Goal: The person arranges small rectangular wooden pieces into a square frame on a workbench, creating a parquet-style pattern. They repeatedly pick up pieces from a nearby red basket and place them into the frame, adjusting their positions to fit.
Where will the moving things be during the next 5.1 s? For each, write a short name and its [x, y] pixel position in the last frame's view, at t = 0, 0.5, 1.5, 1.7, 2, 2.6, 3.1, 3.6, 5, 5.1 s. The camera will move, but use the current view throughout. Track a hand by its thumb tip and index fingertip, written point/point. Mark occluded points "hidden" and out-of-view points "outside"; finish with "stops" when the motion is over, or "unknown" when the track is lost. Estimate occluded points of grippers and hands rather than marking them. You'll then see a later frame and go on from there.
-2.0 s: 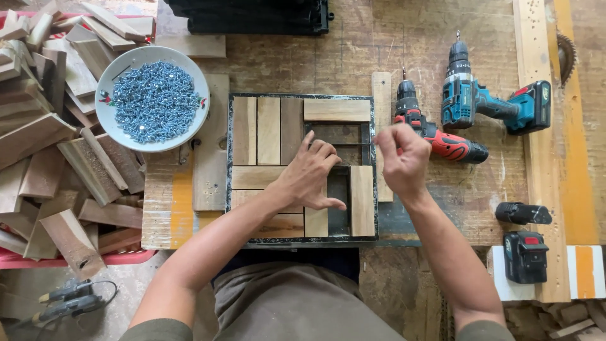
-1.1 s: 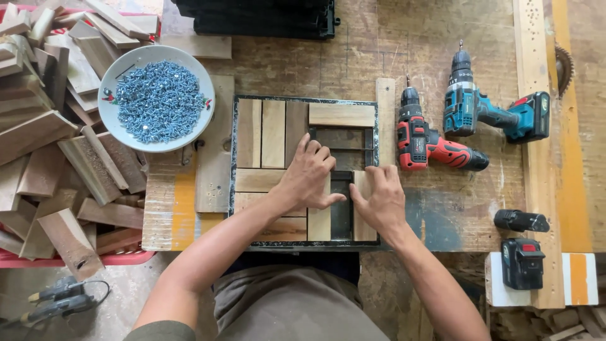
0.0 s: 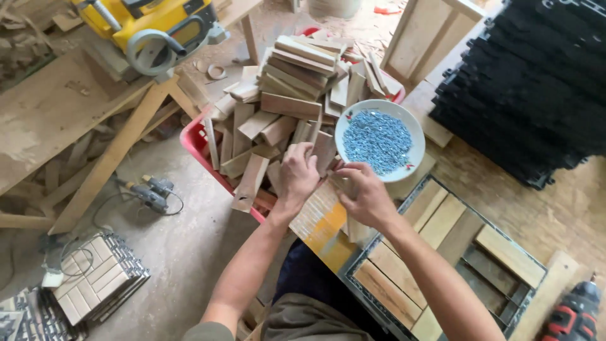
pale wooden slat: [354, 213] [338, 204] stops
tan grained wooden slat: hidden hidden hidden hidden hidden hidden [268, 130] [235, 123] [495, 286] [493, 286]
pinkish beige wooden slat: hidden hidden hidden hidden hidden hidden hidden [211, 118] [449, 214] [453, 215]
reddish brown wooden slat: hidden hidden hidden [296, 70] [302, 78] [298, 82] [312, 90] stops
wide brown wooden slat: [291, 107] [287, 103] [278, 103] [278, 103] [278, 103] [278, 103] hidden hidden hidden hidden
left hand: [314, 160]/[313, 148] [285, 108]/[271, 92] [284, 87]/[277, 68] [271, 81]/[273, 74] [273, 98]/[272, 83] [275, 96]/[270, 93] [242, 145]/[231, 136] [201, 123]/[203, 130] [451, 216]/[446, 212] [453, 220]/[450, 212]
right hand: [337, 195]/[336, 175] [320, 107]/[322, 92] [312, 95]/[311, 77] [316, 90]/[315, 80] [321, 90]/[320, 83] [318, 88]/[319, 74] [271, 124]/[269, 122] [237, 123]/[243, 119] [470, 285]/[469, 269] [470, 285]/[469, 270]

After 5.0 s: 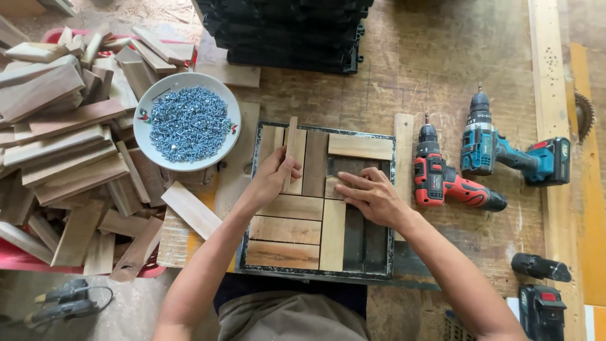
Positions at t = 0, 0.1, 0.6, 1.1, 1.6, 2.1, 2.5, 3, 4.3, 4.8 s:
pinkish beige wooden slat: [291, 152] [295, 150] [297, 152] [297, 153] [298, 154] [367, 165] [361, 160] [359, 168] stops
left hand: [289, 155]/[293, 149] [293, 157]/[295, 147] [295, 157]/[296, 148] [298, 159]/[295, 148] [301, 162]/[294, 149] [348, 173]/[357, 153] [331, 165]/[327, 136] [328, 177]/[329, 159] [279, 154]/[258, 115] [326, 184]/[328, 171]
right hand: [344, 199]/[335, 187] [345, 198]/[336, 187] [377, 146]/[365, 131] [358, 177]/[363, 176] [354, 185]/[362, 179] [377, 147]/[356, 138] [357, 178]/[353, 146] [359, 180]/[351, 162] [288, 138]/[292, 114] [378, 167]/[395, 162]

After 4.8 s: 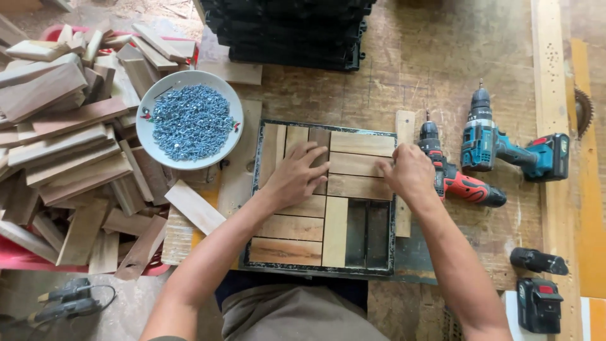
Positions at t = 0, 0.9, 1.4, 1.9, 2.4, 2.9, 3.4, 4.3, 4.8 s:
brown wooden slat: hidden hidden hidden hidden hidden hidden hidden [79, 183] [38, 209]
left hand: [328, 180]/[329, 167] [330, 180]/[334, 165] [329, 185]/[331, 162] [325, 182]/[331, 163] [327, 182]/[330, 162] [327, 178]/[327, 154] [266, 183]/[250, 150] [78, 185]/[49, 179] outside/[0, 230]
right hand: [378, 164]/[395, 158] [385, 172]/[393, 162] [374, 186]/[391, 166] [373, 184]/[387, 172] [382, 173]/[389, 185] [376, 179]/[398, 169] [305, 164]/[307, 143] [128, 174]/[110, 167] [126, 162]/[129, 159]

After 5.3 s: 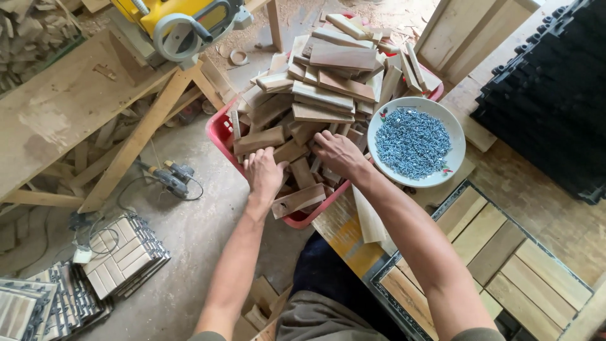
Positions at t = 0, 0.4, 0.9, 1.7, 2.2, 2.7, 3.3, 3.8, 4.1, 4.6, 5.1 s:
golden brown wooden slat: hidden [342, 149] [373, 162] [340, 170] [511, 282] outside outside outside outside outside outside
light tan wooden slat: [287, 154] [277, 157] [283, 158] [301, 153] stops
left hand: [286, 164]/[273, 152] [274, 151]/[270, 153] [282, 155]/[278, 162] [343, 186]/[342, 168] [489, 272]/[453, 278] [446, 336]/[491, 294] [444, 338]/[494, 294] [446, 338]/[492, 294] outside/[497, 296] stops
right hand: [324, 153]/[321, 152] [346, 133]/[338, 123] [366, 154]/[368, 138] [344, 157]/[340, 150] [517, 286]/[529, 253] [483, 326]/[523, 322] outside/[518, 327] [502, 340]/[531, 328] [474, 327]/[513, 320] [480, 328]/[510, 326] [487, 324]/[514, 315]

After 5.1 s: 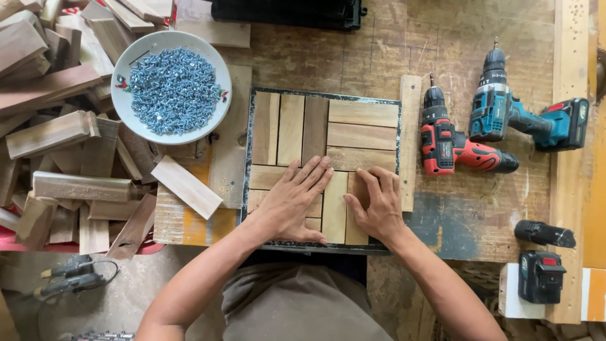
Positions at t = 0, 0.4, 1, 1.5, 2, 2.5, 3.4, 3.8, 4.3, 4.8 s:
gray-beige wooden slat: hidden hidden hidden hidden hidden hidden hidden hidden outside [0, 200]
left hand: [323, 246]/[334, 171] [322, 247]/[335, 170] [324, 244]/[335, 170] [326, 252]/[326, 165] [323, 242]/[338, 174] [321, 204]/[305, 137] [158, 161]/[103, 136] [40, 177]/outside [25, 149]/outside [36, 218]/[17, 229]
right hand: [345, 195]/[359, 171] [348, 196]/[357, 167] [343, 199]/[354, 175] [321, 150]/[323, 141] [310, 246]/[310, 223] [347, 155]/[362, 124] [254, 162]/[259, 123] [90, 139]/[69, 116] [64, 131]/[47, 115] [64, 139]/[28, 118]

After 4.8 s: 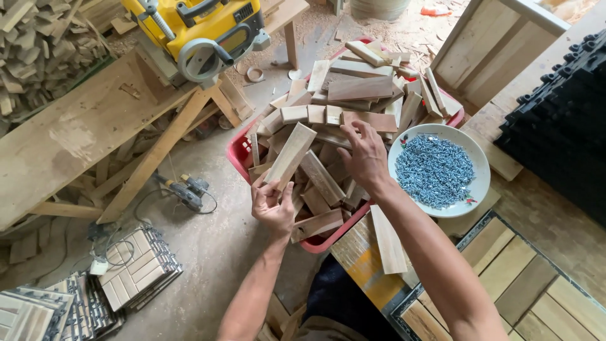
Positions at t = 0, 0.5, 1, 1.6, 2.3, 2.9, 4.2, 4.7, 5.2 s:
gray-beige wooden slat: [289, 158] [332, 168] [354, 173] [370, 189] [385, 200] [504, 298] outside outside outside
left hand: [292, 182]/[279, 180] [314, 196]/[293, 178] [346, 209]/[327, 174] [354, 208]/[353, 192] [371, 206]/[373, 196] [499, 308]/[514, 299] outside outside outside
right hand: [340, 148]/[342, 127] [354, 165]/[354, 135] [371, 167]/[376, 145] [395, 185]/[390, 156] [429, 189]/[415, 175] [519, 287]/[534, 254] outside outside outside

